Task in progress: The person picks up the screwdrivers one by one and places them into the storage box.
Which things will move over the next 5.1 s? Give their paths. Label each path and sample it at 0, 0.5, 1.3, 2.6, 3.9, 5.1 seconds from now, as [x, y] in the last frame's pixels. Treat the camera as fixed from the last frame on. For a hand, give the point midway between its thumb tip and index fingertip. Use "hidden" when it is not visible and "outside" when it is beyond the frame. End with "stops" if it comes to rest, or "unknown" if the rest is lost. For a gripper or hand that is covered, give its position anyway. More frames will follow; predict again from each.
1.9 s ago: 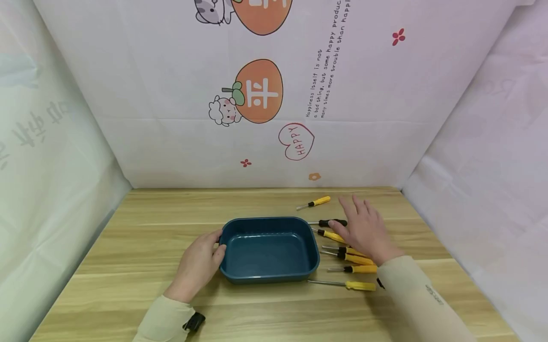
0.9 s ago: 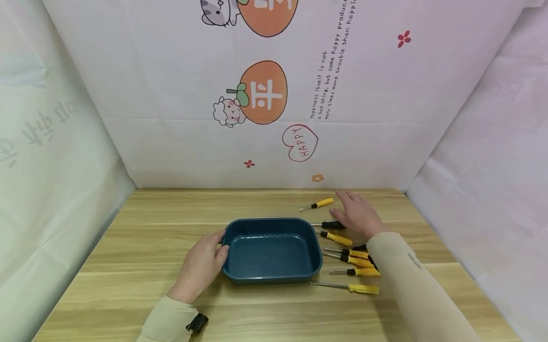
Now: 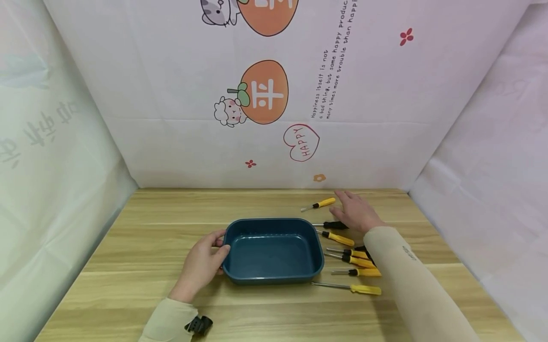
right hand: [339, 200] [336, 199] [334, 201] [328, 204] [331, 208] [337, 215]

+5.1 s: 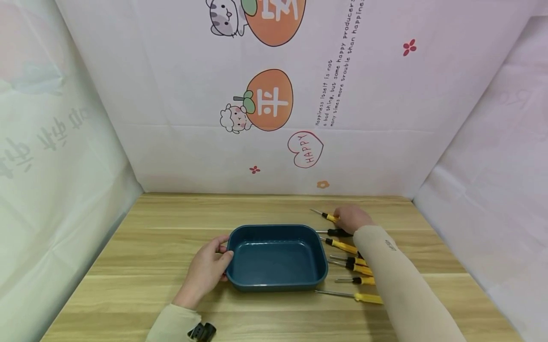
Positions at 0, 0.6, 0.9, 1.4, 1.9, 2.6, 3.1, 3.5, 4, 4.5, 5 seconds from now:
small yellow and black screwdriver: [328, 217] [327, 213] [325, 210] [320, 206] [317, 205] [306, 210] [293, 219] [281, 227] [271, 236] [268, 241] [268, 243]
right hand: [340, 221] [340, 216] [338, 213] [333, 210] [330, 209] [320, 216] [307, 222] [295, 230] [285, 237] [281, 241] [283, 243]

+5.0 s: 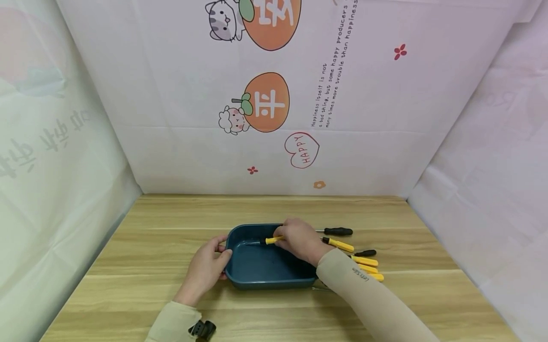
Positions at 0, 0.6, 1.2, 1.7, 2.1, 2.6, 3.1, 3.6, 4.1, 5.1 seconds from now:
right hand: [281, 242] [282, 244] [283, 243] [286, 243] [288, 241] [288, 242] [287, 240] [291, 231] [302, 222] [336, 224]

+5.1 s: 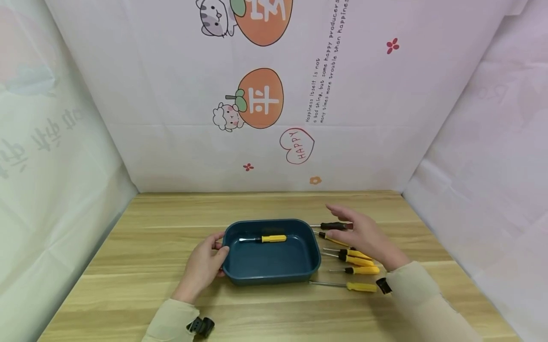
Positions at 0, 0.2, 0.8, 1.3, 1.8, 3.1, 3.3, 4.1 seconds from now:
right hand: [331, 219] [338, 221] [355, 236] [363, 253] [369, 267] [370, 276] [371, 276] [372, 264]

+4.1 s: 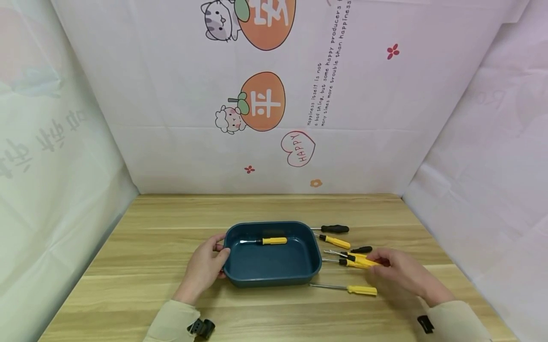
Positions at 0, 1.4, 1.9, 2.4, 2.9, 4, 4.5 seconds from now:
small yellow and black screwdriver: [355, 259] [330, 239] [313, 234] [297, 234] [283, 234] [267, 241] [263, 244]
right hand: [373, 266] [347, 246] [330, 241] [315, 240] [301, 239] [283, 243] [279, 244]

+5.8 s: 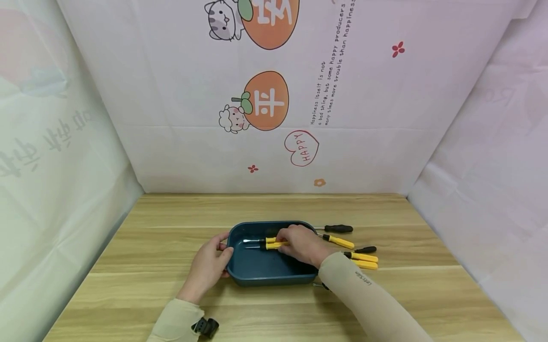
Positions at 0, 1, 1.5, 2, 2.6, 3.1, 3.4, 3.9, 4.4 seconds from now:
right hand: [283, 246] [284, 247] [285, 246] [286, 241] [289, 239] [295, 238] [299, 236] [306, 235] [317, 232]

